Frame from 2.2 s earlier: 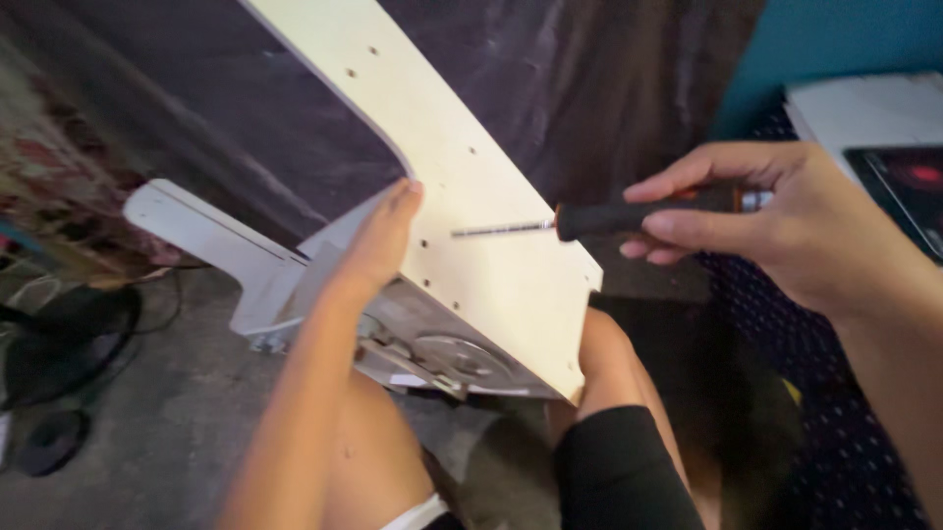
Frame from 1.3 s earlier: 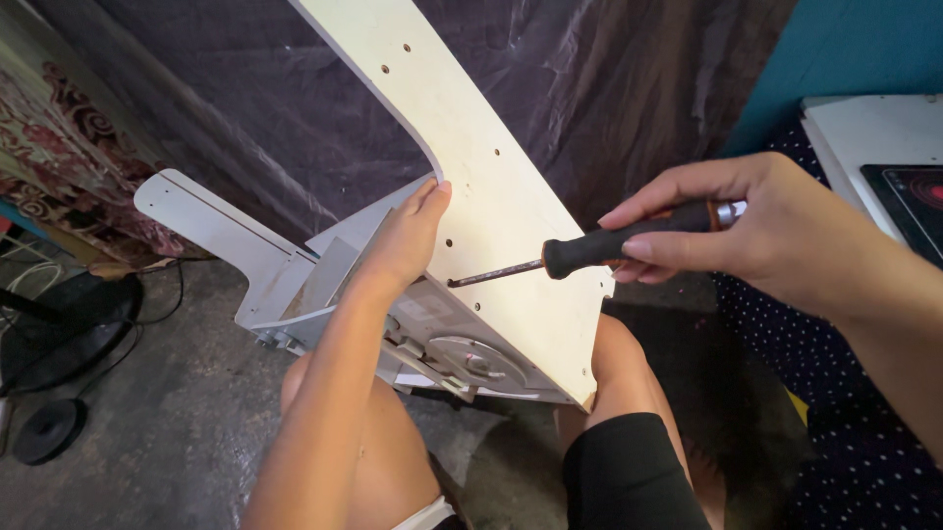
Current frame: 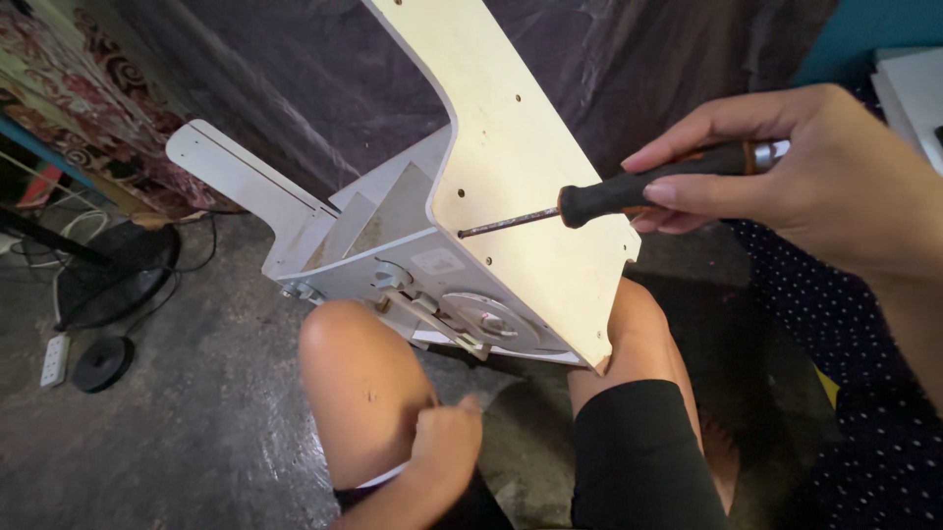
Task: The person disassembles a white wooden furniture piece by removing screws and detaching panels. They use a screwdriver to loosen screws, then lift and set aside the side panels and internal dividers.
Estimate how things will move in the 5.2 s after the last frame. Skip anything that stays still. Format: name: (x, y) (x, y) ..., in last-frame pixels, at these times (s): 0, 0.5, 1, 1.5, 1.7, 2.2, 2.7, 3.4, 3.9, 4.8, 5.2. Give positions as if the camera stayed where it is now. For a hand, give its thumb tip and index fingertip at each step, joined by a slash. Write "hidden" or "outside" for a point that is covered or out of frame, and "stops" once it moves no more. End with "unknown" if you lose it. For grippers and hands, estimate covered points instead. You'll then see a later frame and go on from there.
black and orange screwdriver: (607, 197) (605, 199) (612, 197) (629, 186) (630, 188) (602, 189) (592, 189) (609, 181) (576, 176) (611, 183) (613, 184)
left hand: (464, 421)/(463, 415) (448, 439)/(447, 418) (385, 419)/(382, 402) (416, 322)/(422, 299) (440, 219)/(427, 178) (462, 150)/(469, 164) (464, 154)/(472, 162) (464, 153)/(473, 164) (460, 152)/(473, 160) stops
right hand: (659, 183)/(636, 168) (657, 185)/(637, 170) (667, 185)/(643, 167) (682, 162)/(663, 135) (677, 178)/(666, 156) (635, 227)/(643, 162) (617, 225)/(653, 147) (652, 221)/(674, 131) (662, 180)/(626, 108) (672, 209)/(700, 132) (694, 214)/(665, 138)

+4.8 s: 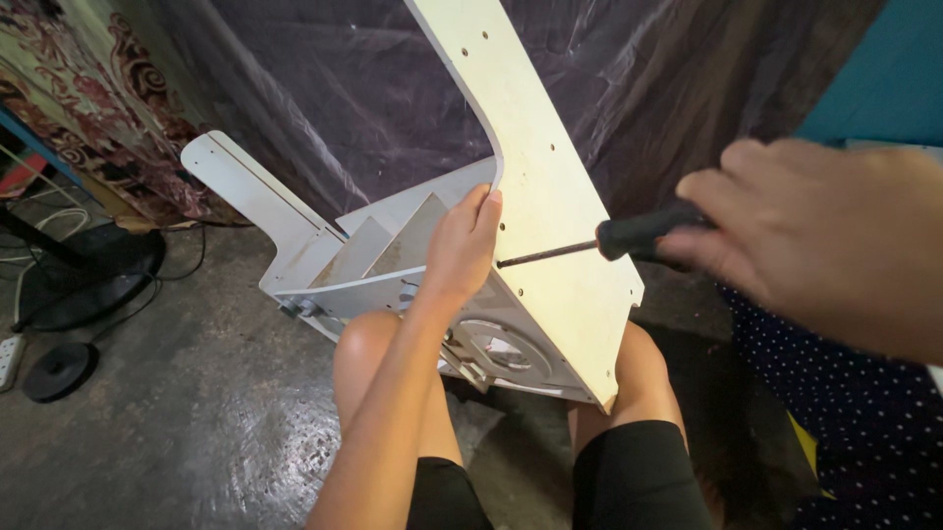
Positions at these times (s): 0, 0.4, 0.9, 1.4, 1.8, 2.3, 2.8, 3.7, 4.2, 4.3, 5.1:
black and orange screwdriver: (634, 234) (634, 235) (637, 226) (641, 215) (645, 230) (647, 225) (641, 218) (661, 237) (650, 213) (651, 216) (644, 201)
left hand: (495, 193)/(500, 201) (495, 192)/(502, 198) (499, 195)/(503, 201) (499, 194)/(503, 203) (497, 196)/(502, 202) (496, 195)/(502, 196) (496, 194)/(503, 199) (497, 187)/(493, 156) (507, 273)/(506, 258) stops
right hand: (689, 262)/(715, 198) (706, 268)/(682, 200) (700, 191)/(706, 133) (708, 196)/(712, 91) (747, 209)/(732, 163) (705, 226)/(703, 110) (725, 194)/(725, 128) (709, 238)/(727, 215) (710, 207)/(724, 173) (710, 233)/(722, 178) (702, 175)/(692, 77)

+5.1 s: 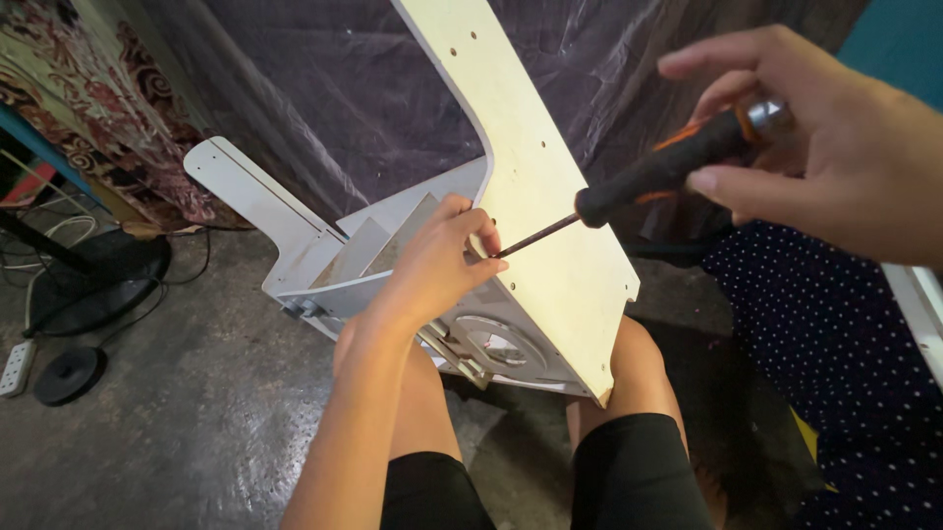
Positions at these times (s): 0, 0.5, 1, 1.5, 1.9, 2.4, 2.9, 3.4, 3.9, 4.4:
black and orange screwdriver: (622, 188) (624, 188) (628, 180) (626, 194) (630, 189) (630, 186) (637, 186) (634, 183) (646, 203) (686, 244)
right hand: (676, 160)/(664, 63) (709, 146)/(708, 110) (680, 145)/(682, 66) (701, 166)/(695, 115) (720, 167)/(714, 115) (720, 154)/(717, 112) (719, 145)/(717, 115) (721, 151)/(706, 72) (703, 134)/(704, 90) (743, 274)/(748, 248)

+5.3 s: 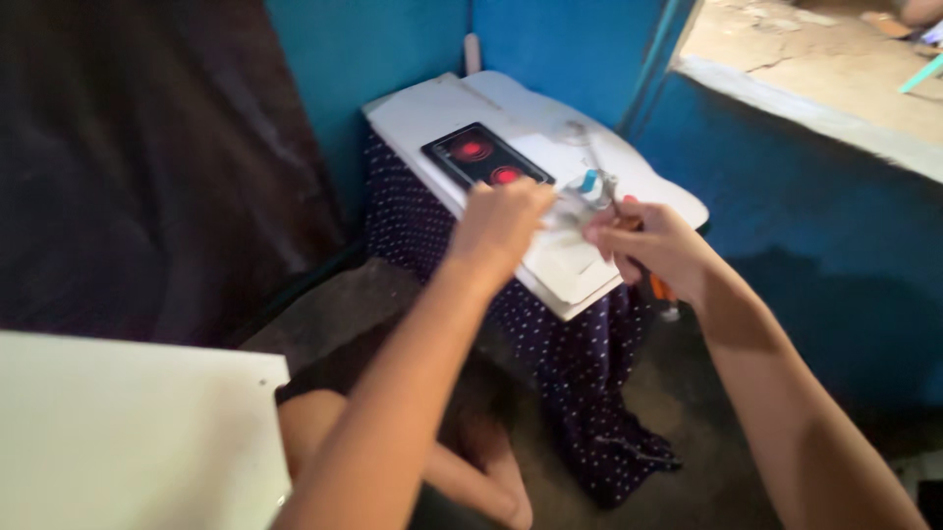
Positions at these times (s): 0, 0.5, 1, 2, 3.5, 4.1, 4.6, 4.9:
black and orange screwdriver: (637, 243) (637, 238) (633, 234) (172, 496) (119, 484) (54, 505) outside (8, 510)
left hand: (546, 206)/(551, 203) (591, 224)/(584, 173) (389, 317)/(378, 287) outside outside outside (70, 526)/(53, 491) outside/(33, 443)
right hand: (590, 238)/(589, 242) (602, 218)/(602, 219) (601, 212)/(604, 209) outside/(139, 486) (133, 504)/(129, 456) (123, 456)/outside (57, 528)/outside outside

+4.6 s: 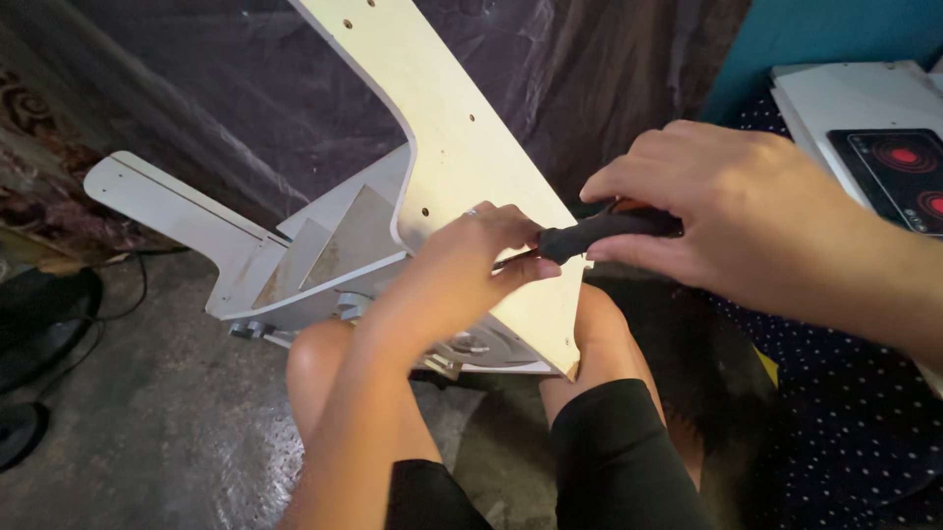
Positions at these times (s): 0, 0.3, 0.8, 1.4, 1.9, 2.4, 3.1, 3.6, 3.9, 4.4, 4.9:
black and orange screwdriver: (578, 237) (577, 235) (576, 233) (580, 239) (584, 225) (584, 226) (587, 227) (585, 223) (584, 219) (588, 224) (577, 212)
left hand: (560, 271)/(543, 243) (576, 272)/(582, 204) (585, 264)/(596, 219) (582, 263)/(584, 222) (607, 267)/(595, 195) (607, 259)/(611, 202) (601, 262)/(599, 204) (614, 268)/(602, 183) (619, 271)/(603, 193) (605, 249)/(617, 195) (615, 254)/(603, 177)
right hand: (603, 265)/(598, 195) (597, 265)/(589, 198) (649, 219)/(679, 205) (627, 243)/(621, 159) (639, 227)/(644, 174) (628, 231)/(626, 157) (629, 238)/(626, 142) (661, 211)/(657, 173) (615, 231)/(624, 156) (621, 205)/(619, 139) (634, 211)/(637, 144)

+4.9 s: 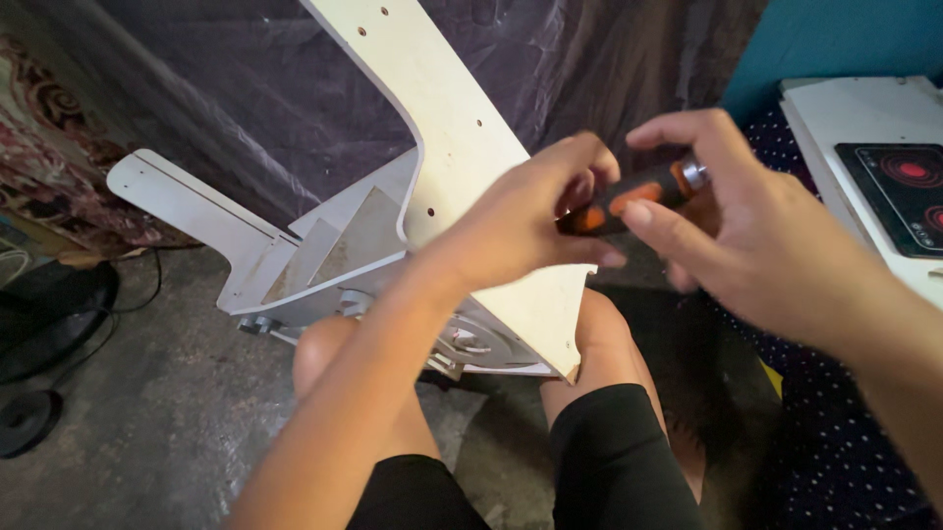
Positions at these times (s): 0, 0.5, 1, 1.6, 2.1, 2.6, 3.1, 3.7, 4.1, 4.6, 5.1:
black and orange screwdriver: (586, 218) (598, 247) (594, 223) (597, 230) (587, 238) (595, 247) (644, 222) (630, 243) (756, 409) outside outside
narrow white panel with knobs: (334, 297) (334, 297) (334, 297) (334, 297) (334, 297) (317, 293) (313, 285) (335, 285) (390, 283) (561, 275) outside
left hand: (623, 260)/(613, 184) (621, 276)/(629, 214) (613, 268)/(610, 204) (622, 278)/(619, 194) (491, 185)/(486, 151) (391, 271)/(397, 239) (367, 271)/(366, 243) (402, 293)/(453, 266) (685, 401)/(685, 391) outside unknown
right hand: (643, 218)/(648, 152) (660, 194)/(661, 187) (665, 221)/(648, 190) (647, 213)/(650, 171) (646, 237)/(634, 190) (625, 271)/(633, 208) (679, 252)/(666, 228) (584, 288)/(574, 273) (708, 406)/(687, 372) outside outside

